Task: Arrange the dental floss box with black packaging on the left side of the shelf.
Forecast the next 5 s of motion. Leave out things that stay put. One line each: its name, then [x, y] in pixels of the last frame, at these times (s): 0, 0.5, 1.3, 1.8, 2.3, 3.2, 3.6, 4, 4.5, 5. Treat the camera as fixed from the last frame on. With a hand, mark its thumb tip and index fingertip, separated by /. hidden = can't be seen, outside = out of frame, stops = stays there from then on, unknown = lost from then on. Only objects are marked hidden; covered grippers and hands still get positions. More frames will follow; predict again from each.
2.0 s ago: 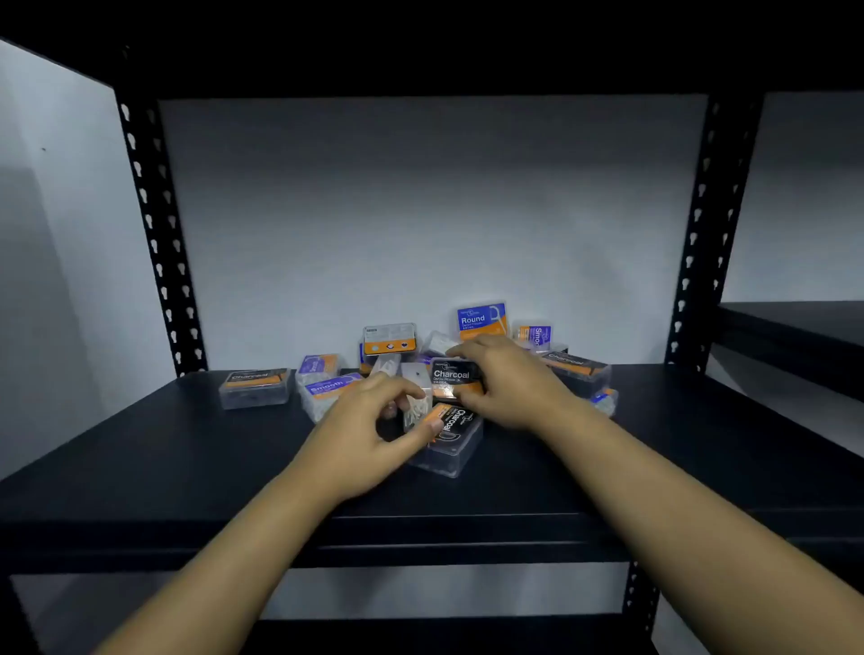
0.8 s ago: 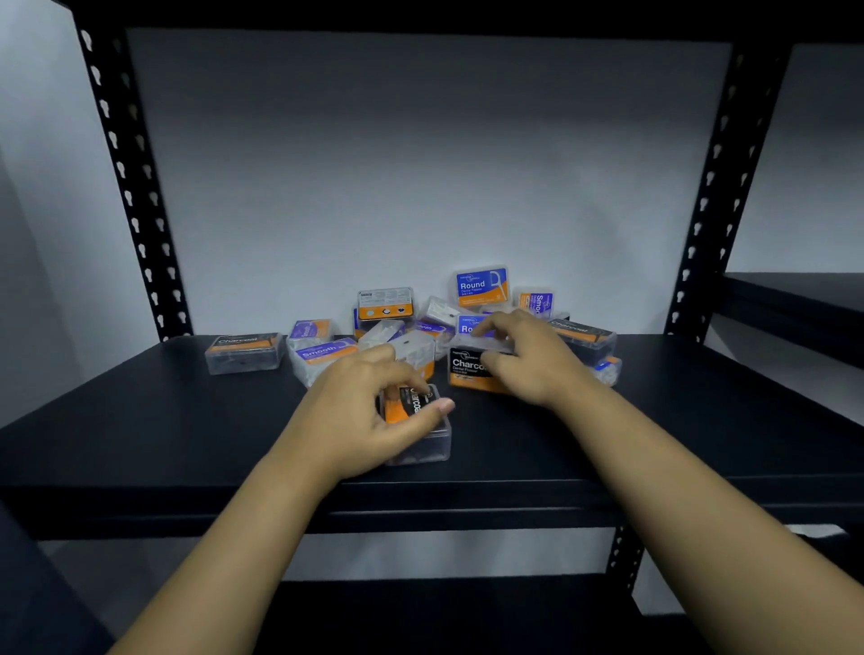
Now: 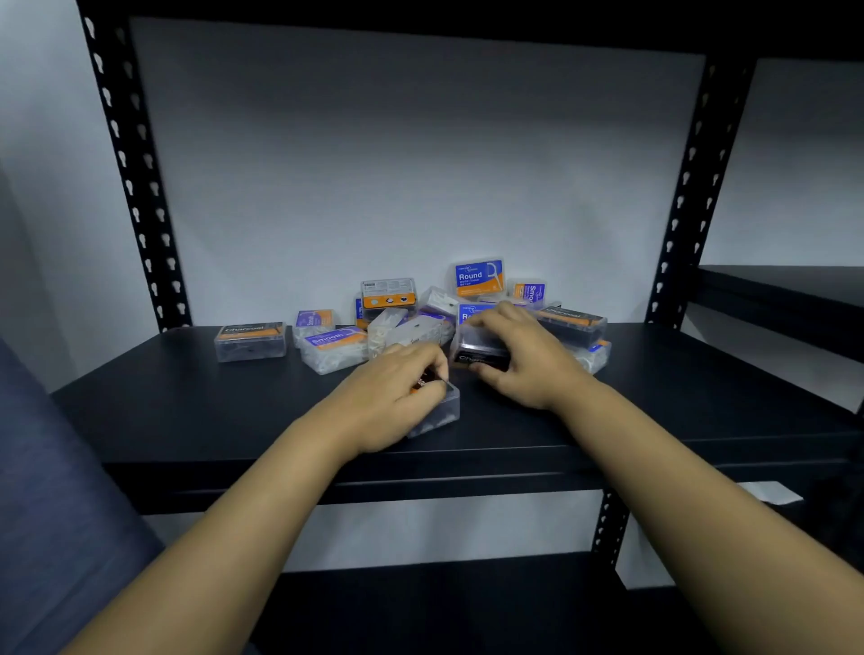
black Charcoal floss box: [431, 405] [419, 385] [269, 356] [140, 374] [86, 400] [75, 406] [77, 406] stops
black Charcoal floss box: [483, 347] [481, 342] [428, 355] [308, 353] [215, 382] [188, 400] [190, 401] [186, 401] [178, 399] [178, 399]
left hand: [443, 384]/[442, 386] [473, 428]/[426, 374] [303, 363]/[295, 337] [181, 393]/[189, 358] [126, 415]/[155, 375] [94, 408]/[130, 376] [97, 411]/[133, 377] [95, 412]/[133, 382] [109, 397]/[147, 356] [234, 335]/[232, 319]
right hand: [474, 371]/[468, 328] [478, 364]/[471, 326] [410, 373]/[406, 339] [278, 365]/[270, 340] [168, 404]/[172, 371] [137, 421]/[164, 372] [137, 423]/[173, 376] [137, 421]/[170, 378] [140, 392]/[203, 355] [327, 337]/[355, 328]

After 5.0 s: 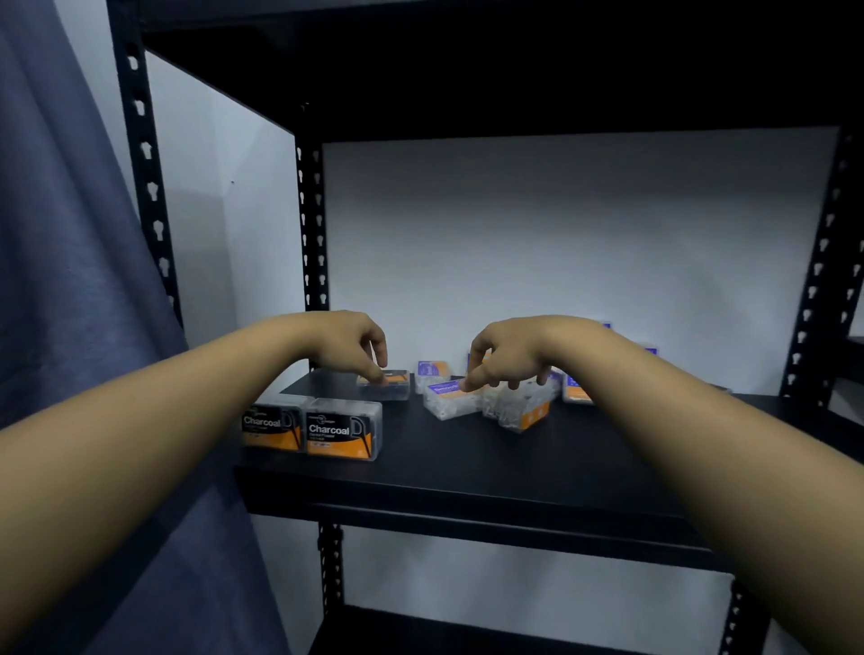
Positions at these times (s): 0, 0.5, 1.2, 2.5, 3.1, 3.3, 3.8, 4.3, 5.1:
black Charcoal floss box: [385, 385] [385, 385] [409, 344] [479, 343] [471, 344] [467, 335] [468, 334] [478, 331] [355, 324]
black Charcoal floss box: [498, 350] [498, 350] [501, 351] [512, 357] [508, 360] [510, 358] [525, 347] [527, 310] [463, 376]
left hand: [385, 381]/[382, 367] [400, 382]/[401, 354] [418, 372]/[410, 340] [495, 360]/[477, 326] [492, 354]/[461, 338] [488, 341]/[458, 329] [484, 345]/[473, 323] [495, 340]/[489, 314] [369, 348]/[370, 330]
right hand: [461, 389]/[481, 382] [511, 383]/[513, 370] [524, 365]/[499, 337] [535, 332]/[528, 339] [515, 350]/[505, 340] [519, 345]/[505, 340] [526, 363]/[513, 339] [517, 325]/[513, 299] [442, 391]/[437, 370]

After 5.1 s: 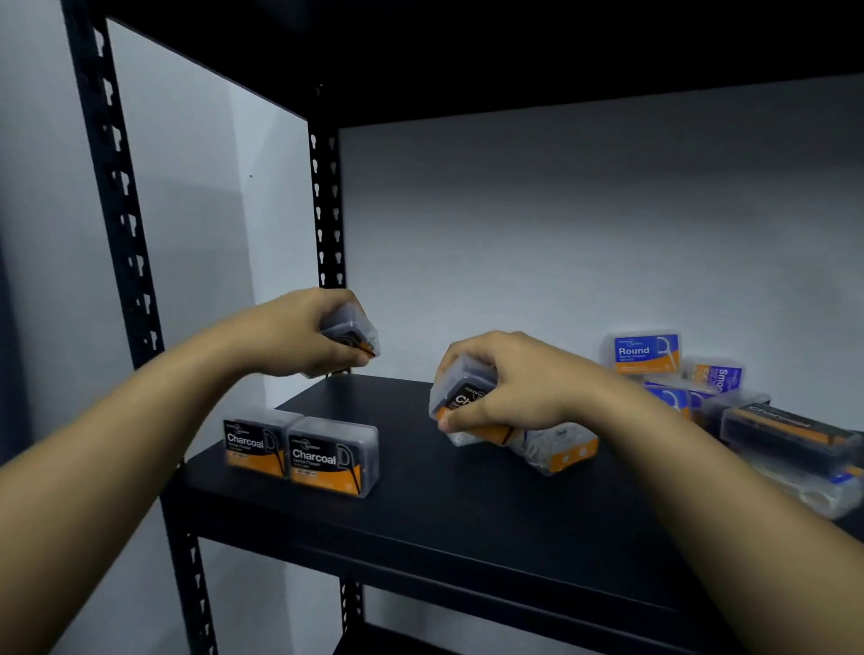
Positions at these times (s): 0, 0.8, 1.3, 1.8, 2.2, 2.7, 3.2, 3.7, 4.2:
black Charcoal floss box: [348, 332] [306, 399] stops
black Charcoal floss box: [473, 402] [430, 467] [428, 468] [428, 467] [429, 468] [430, 468] [427, 467] [418, 468] [418, 468]
left hand: [363, 362]/[365, 341] [313, 416]/[320, 400] [304, 423]/[322, 410] [300, 410]/[328, 392] [323, 357]/[337, 344] [281, 446]/[310, 420] [282, 450]/[317, 419] [414, 398]/[409, 383] [592, 417]/[557, 400]
right hand: [443, 421]/[440, 394] [378, 499]/[390, 452] [371, 501]/[387, 459] [371, 500]/[387, 460] [373, 497]/[385, 454] [373, 498]/[389, 458] [372, 501]/[393, 450] [468, 437]/[477, 391] [677, 427]/[671, 392]

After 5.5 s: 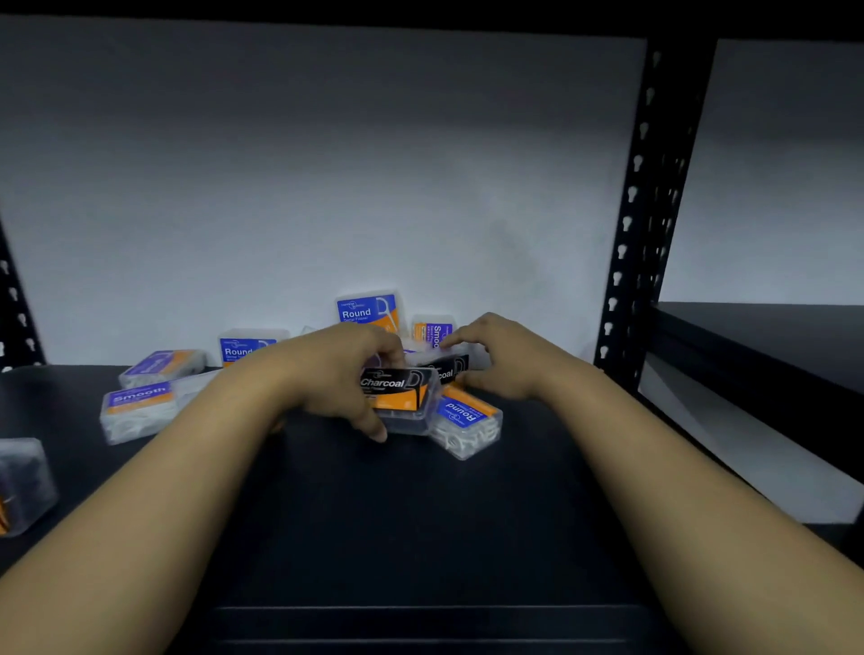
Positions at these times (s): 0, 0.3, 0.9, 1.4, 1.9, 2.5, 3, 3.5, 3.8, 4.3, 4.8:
black Charcoal floss box: [397, 396] [387, 392] [387, 394] [395, 373] [364, 336] [22, 279] outside outside outside outside outside
black Charcoal floss box: [450, 365] [452, 369] [505, 372] [505, 381] [490, 320] [224, 278] [1, 311] [17, 388] [27, 391] [34, 412] [45, 415]
left hand: [386, 438]/[403, 370] [393, 456]/[405, 372] [403, 431]/[415, 395] [416, 408]/[428, 383] [382, 373]/[398, 340] [38, 345]/[97, 288] outside outside outside outside outside
right hand: [459, 379]/[443, 342] [458, 378]/[450, 340] [506, 370]/[499, 350] [488, 396]/[475, 356] [481, 348]/[467, 312] [213, 321]/[192, 272] [5, 343]/outside [8, 408]/[6, 382] [9, 409]/[25, 385] [12, 438]/[24, 412] [16, 429]/[33, 405]

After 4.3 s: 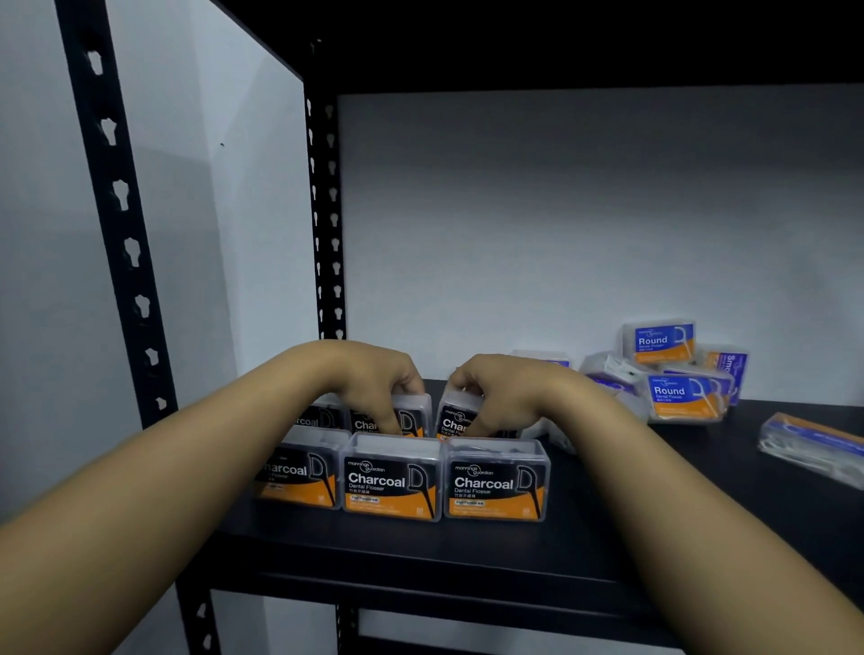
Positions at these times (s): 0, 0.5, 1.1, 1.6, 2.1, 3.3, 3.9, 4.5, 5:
black Charcoal floss box: [300, 471] [300, 471] [300, 471] [300, 471] [296, 470] [251, 498] [246, 508] [255, 523] [259, 527]
black Charcoal floss box: [391, 478] [391, 478] [391, 478] [391, 478] [392, 481] [348, 500] [341, 510] [338, 517] [339, 519]
black Charcoal floss box: [495, 481] [495, 481] [495, 481] [495, 481] [501, 483] [460, 509] [455, 516] [454, 523] [455, 528]
black Charcoal floss box: [393, 416] [396, 419] [396, 419] [405, 420] [402, 430] [368, 444] stops
left hand: [396, 442]/[413, 430] [336, 423]/[358, 380] [363, 431]/[374, 404] [381, 417]/[388, 407] [372, 414]/[379, 420] [354, 425]/[333, 451] [356, 427]/[335, 455] [356, 432]/[336, 461] [353, 426]/[322, 463]
right hand: [462, 439]/[451, 417] [457, 431]/[452, 411] [456, 429]/[450, 415] [441, 409]/[441, 419] [438, 424]/[441, 444] [350, 475]/[401, 448] [351, 474]/[400, 451] [347, 460]/[397, 457] [340, 491]/[399, 456]

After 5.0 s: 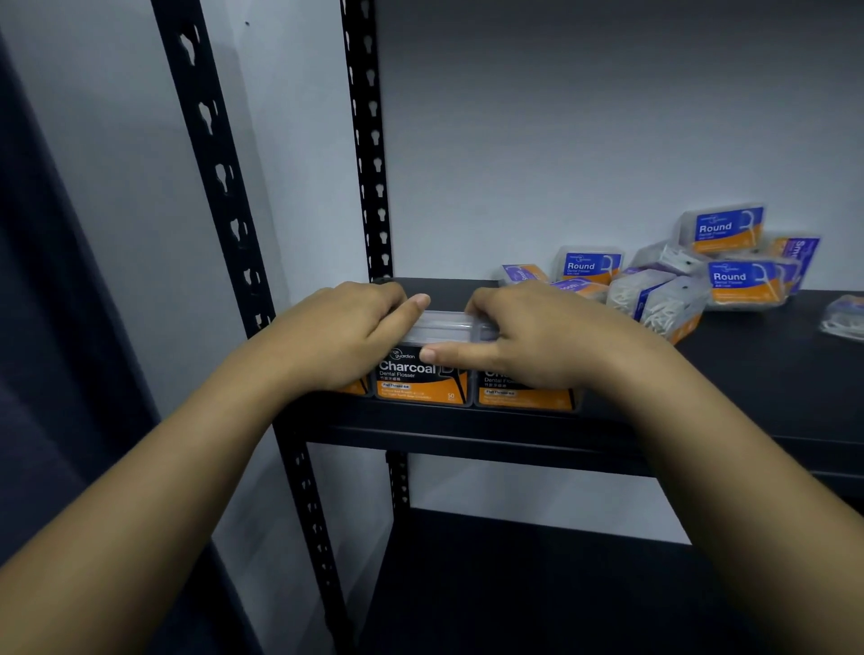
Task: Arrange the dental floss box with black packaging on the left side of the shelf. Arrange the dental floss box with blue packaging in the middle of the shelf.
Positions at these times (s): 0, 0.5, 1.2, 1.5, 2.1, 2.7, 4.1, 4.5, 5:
black Charcoal floss box: [350, 384] [349, 382] [341, 379] [327, 366] [327, 366] [327, 366] [327, 366] [327, 366] hidden
black Charcoal floss box: [525, 384] [526, 381] [526, 382] [538, 371] stops
blue Round floss box: [635, 293] [635, 293] [635, 293] [635, 293] [635, 293] [648, 308] [645, 324] [661, 321] [672, 298]
blue Round floss box: [672, 309] [672, 309] [672, 309] [672, 309] [672, 309] [735, 320] [773, 326] [767, 334] [768, 306]
left hand: [426, 297]/[397, 334] [425, 295]/[398, 334] [422, 305]/[402, 330] [436, 295]/[427, 319] [612, 276]/[599, 281] [679, 295]/[645, 259] [694, 353]/[668, 314] [712, 351]/[708, 322] [732, 331]/[714, 304]
right hand: [424, 347]/[466, 329] [420, 345]/[459, 325] [418, 349]/[461, 331] [447, 299]/[472, 302] [674, 285]/[678, 272] [761, 315]/[750, 293] [811, 329]/[774, 297] [783, 359]/[727, 294] [777, 325]/[738, 269]

